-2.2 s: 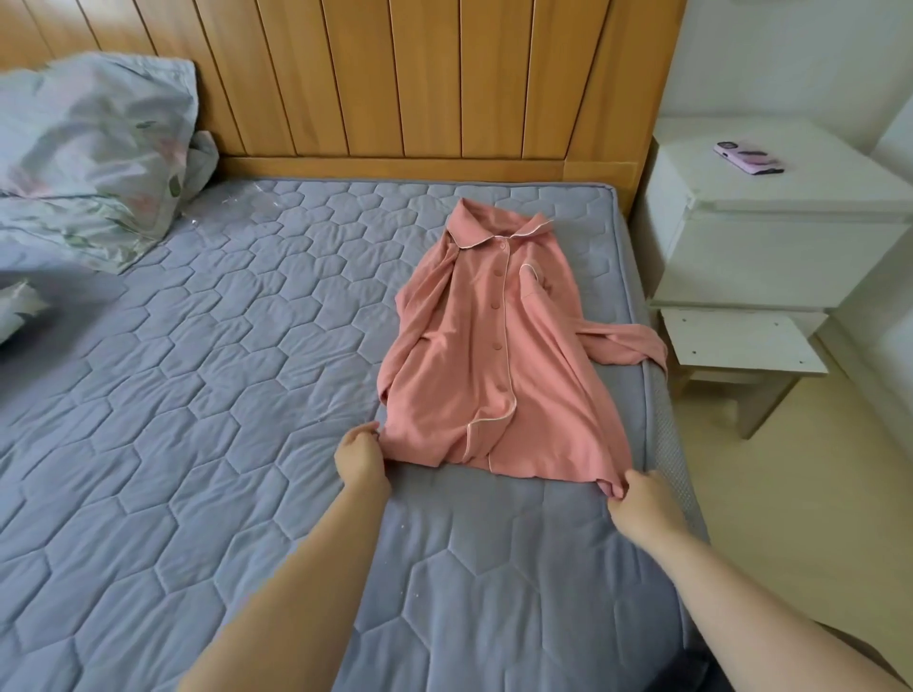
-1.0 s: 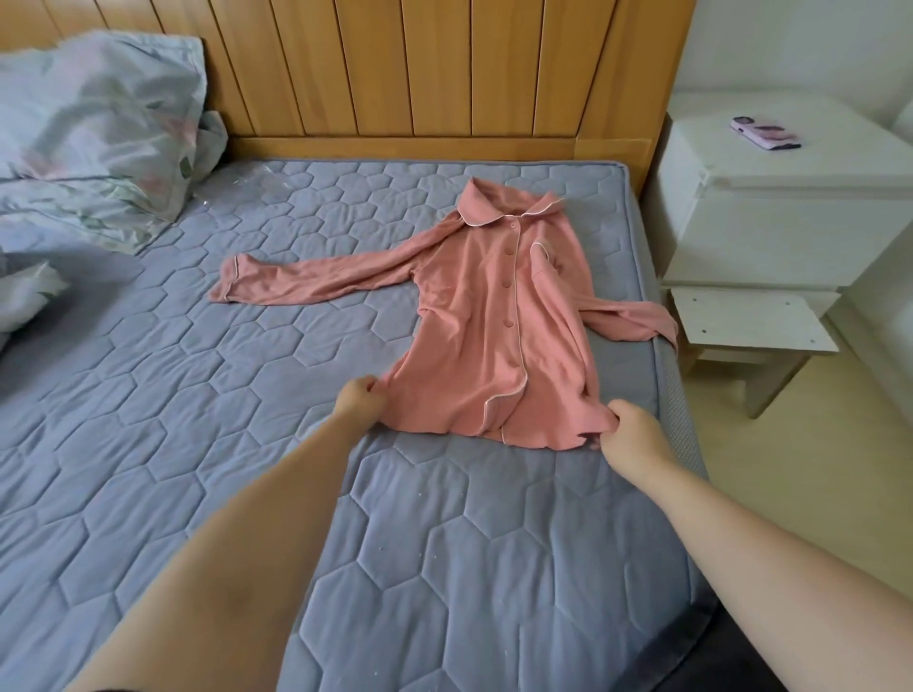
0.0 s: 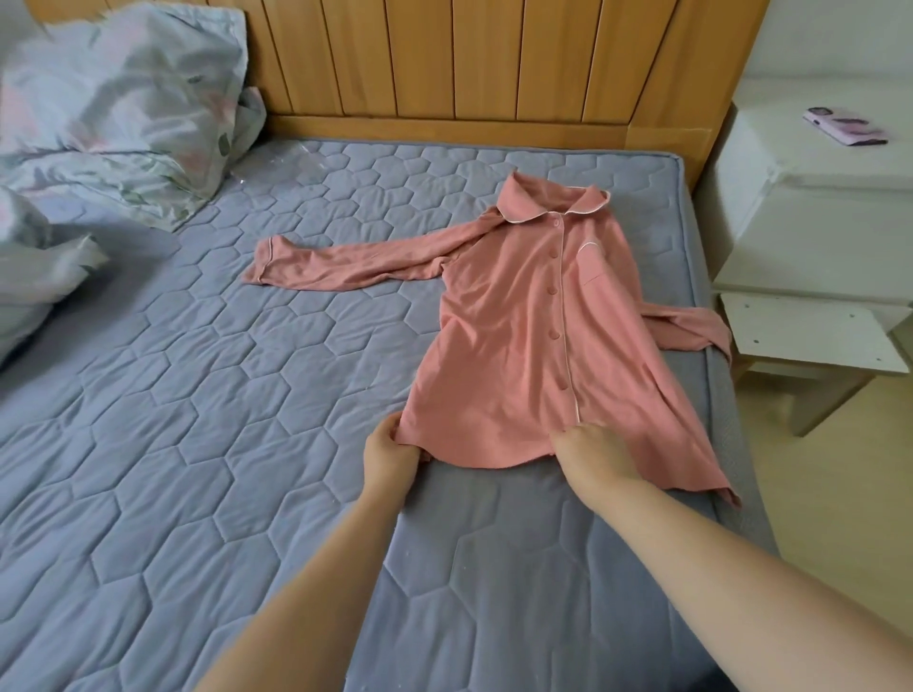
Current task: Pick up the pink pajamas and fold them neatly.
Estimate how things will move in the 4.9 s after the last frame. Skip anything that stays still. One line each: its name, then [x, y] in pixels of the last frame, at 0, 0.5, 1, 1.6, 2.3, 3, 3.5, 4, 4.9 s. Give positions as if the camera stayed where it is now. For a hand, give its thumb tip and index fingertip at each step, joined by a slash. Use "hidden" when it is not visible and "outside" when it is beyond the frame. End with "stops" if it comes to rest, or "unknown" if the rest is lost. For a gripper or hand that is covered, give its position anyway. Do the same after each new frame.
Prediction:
pink pajama shirt: [542, 328] [529, 340] [530, 352] [541, 352] [538, 359] [521, 362] [536, 364] [538, 363] [554, 365]
left hand: [410, 443]/[421, 415] [318, 479]/[335, 459] [494, 516]/[535, 454] [574, 501]/[589, 491] [608, 391]/[601, 361] [613, 406]/[604, 364] [612, 403]/[605, 364] [610, 401]/[605, 365] [663, 477]/[654, 437]
right hand: [577, 445]/[558, 439] [627, 485]/[601, 473] [649, 506]/[615, 437] [779, 512]/[757, 485] [701, 460]/[706, 476] [715, 325]/[715, 324] [733, 330]/[731, 337] [710, 354]/[711, 356] [705, 457]/[705, 483]

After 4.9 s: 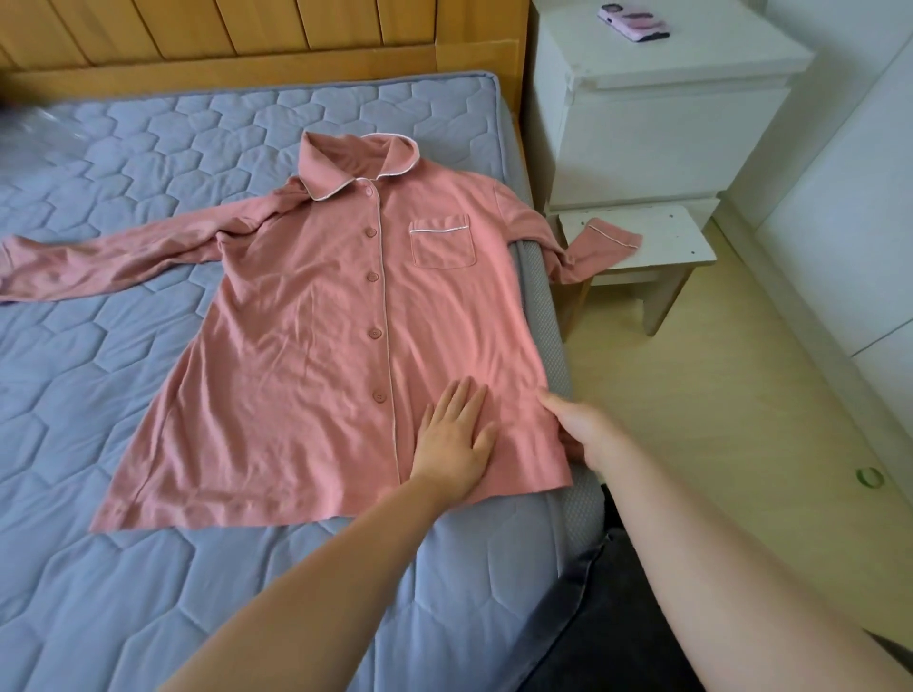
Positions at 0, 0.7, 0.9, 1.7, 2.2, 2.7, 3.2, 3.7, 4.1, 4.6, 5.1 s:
pink pajama shirt: [364, 328] [358, 335] [360, 335] [343, 339] [350, 341] [366, 334] [373, 317] [366, 312] [378, 279] [410, 241] [407, 257]
left hand: [489, 419]/[481, 380] [474, 502]/[489, 474] [375, 521]/[396, 444] [112, 537]/[132, 479] [357, 485]/[371, 469] [455, 312]/[447, 285] [458, 269]/[432, 256] [454, 281]/[434, 271] [504, 260]/[482, 248] [579, 202]/[582, 214] [570, 208]/[573, 219]
right hand: [525, 389]/[536, 412] [546, 434]/[537, 392] [447, 480]/[445, 429] [390, 463]/[375, 475] [418, 443]/[429, 423] [517, 334]/[510, 307] [501, 279]/[495, 269] [508, 207]/[511, 221] [581, 236]/[581, 231] [657, 198]/[638, 207] [574, 196]/[570, 218]

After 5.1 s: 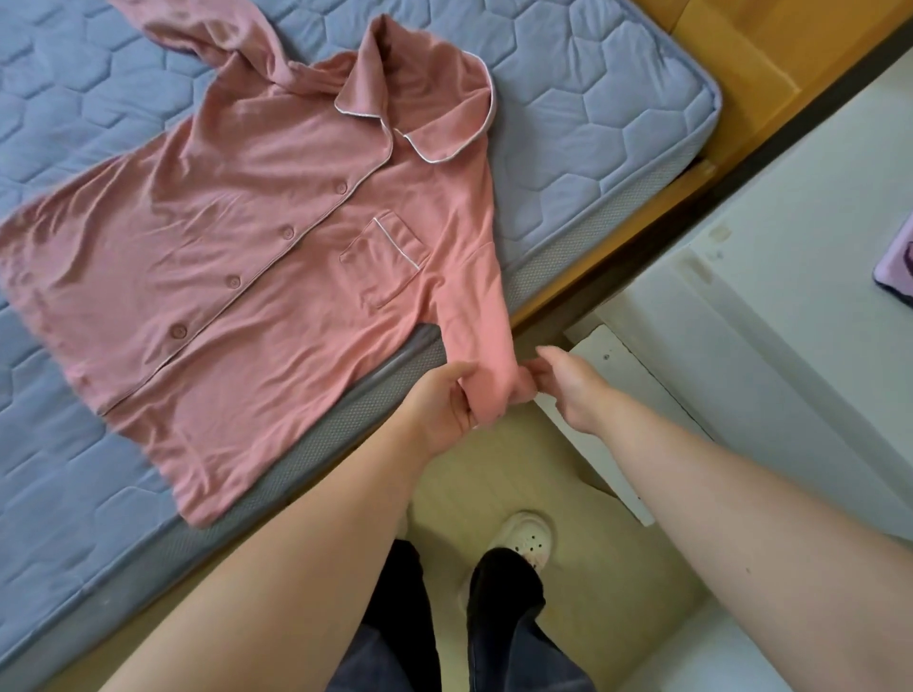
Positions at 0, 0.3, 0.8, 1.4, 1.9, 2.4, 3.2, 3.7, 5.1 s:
pink pajama shirt: [245, 271] [244, 271] [246, 270] [275, 277] [286, 279] [272, 280] [208, 294] [248, 301] [242, 295]
left hand: [475, 367]/[492, 372] [467, 377]/[461, 379] [560, 440]/[569, 434] [679, 497]/[677, 471] [657, 471]/[634, 460] [723, 483]/[729, 441] [427, 333]/[464, 309] [158, 340]/[164, 328] [196, 323]/[176, 296]
right hand: [530, 354]/[514, 363] [554, 359]/[553, 370] [594, 375]/[594, 392] [694, 414]/[687, 424] [772, 452]/[777, 459] [749, 406]/[751, 412] [548, 290]/[532, 296] [280, 208]/[261, 206] [266, 352]/[286, 341]

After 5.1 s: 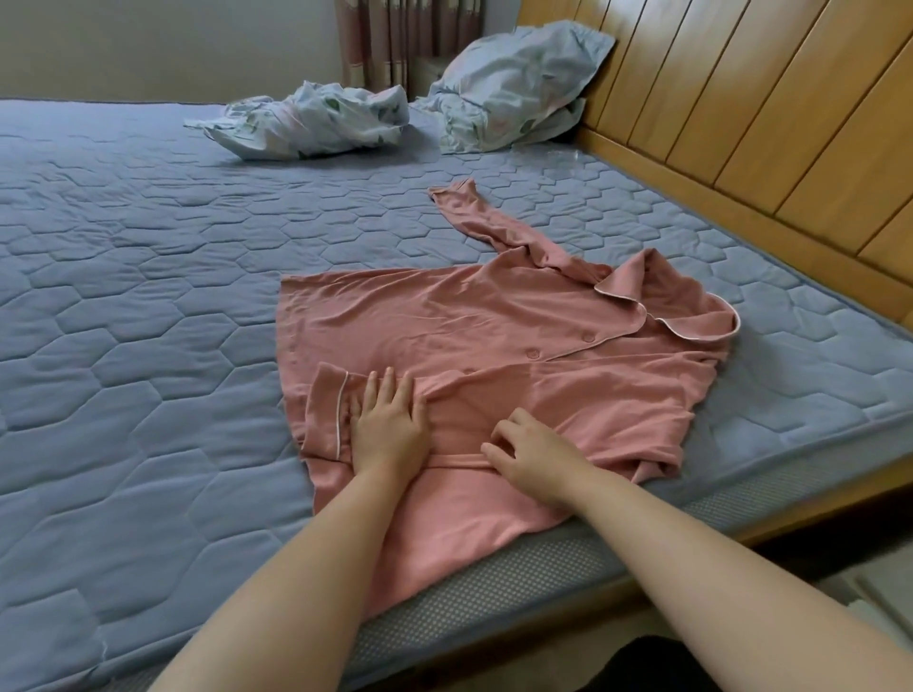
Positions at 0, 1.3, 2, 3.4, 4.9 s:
pink pajama shirt: [478, 382] [474, 389] [471, 384] [494, 392] [493, 404]
left hand: [416, 394]/[407, 368] [409, 389]/[404, 351] [631, 469]/[627, 417] [655, 473]/[640, 464] [353, 526]/[343, 523]
right hand: [481, 443]/[492, 447] [549, 355]/[555, 348] [680, 365]/[690, 378] [688, 451]/[677, 440] [419, 518]/[400, 504]

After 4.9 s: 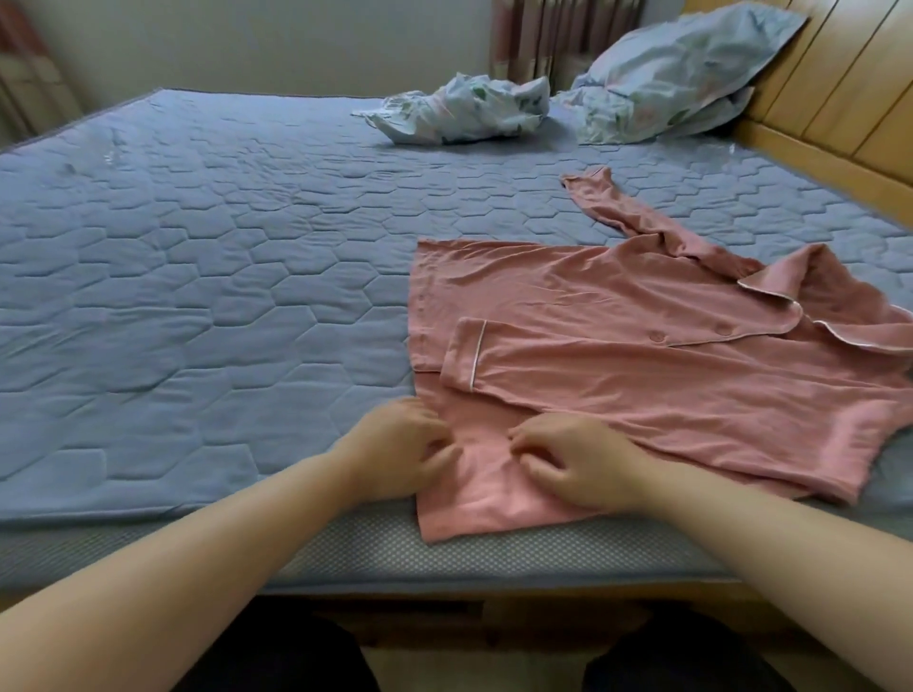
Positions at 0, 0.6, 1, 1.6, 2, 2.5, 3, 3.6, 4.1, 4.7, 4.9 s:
pink pajama shirt: [613, 364] [611, 359] [604, 373] [601, 372] [596, 363] [585, 368] [601, 362] [597, 362] [589, 358] [611, 357] [617, 358]
left hand: [462, 445]/[450, 448] [567, 329]/[558, 300] [566, 335]/[554, 303] [571, 299]/[554, 303] [569, 303]/[560, 275] [571, 304]/[560, 275] [532, 282]/[522, 265] [499, 332]/[496, 305] [494, 333]/[495, 304] [489, 315]/[502, 305] [520, 338]/[505, 299]
right hand: [523, 456]/[503, 444] [578, 382]/[582, 350] [630, 321]/[644, 303] [641, 327]/[663, 317] [663, 249]/[659, 246] [674, 213]/[669, 214] [651, 355]/[621, 326] [621, 296]/[619, 322] [613, 271]/[614, 268] [581, 362]/[565, 367] [546, 343]/[549, 343]

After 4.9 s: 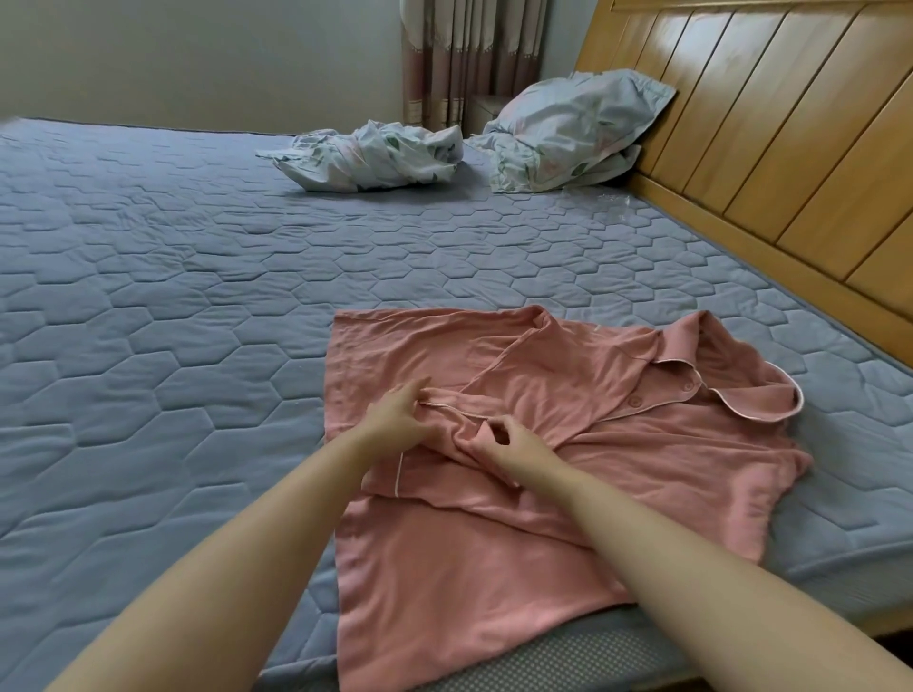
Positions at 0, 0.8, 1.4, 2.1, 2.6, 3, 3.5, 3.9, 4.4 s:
pink pajama shirt: [542, 442] [535, 453] [535, 458] [531, 449] [545, 438] [539, 427] [540, 426] [550, 422] [533, 430]
left hand: [445, 428]/[428, 381] [386, 441]/[381, 443] [419, 398]/[415, 392] [520, 376]/[500, 344] [552, 310]/[536, 294] [535, 296]/[540, 288] [546, 285]/[549, 280] [584, 340]/[586, 338] [524, 308]/[514, 293]
right hand: [472, 432]/[475, 430] [546, 432]/[559, 427] [585, 416]/[603, 391] [657, 352]/[662, 354] [640, 348]/[646, 367] [648, 327]/[656, 329] [652, 329]/[656, 317] [644, 317]/[638, 303] [595, 332]/[602, 302]

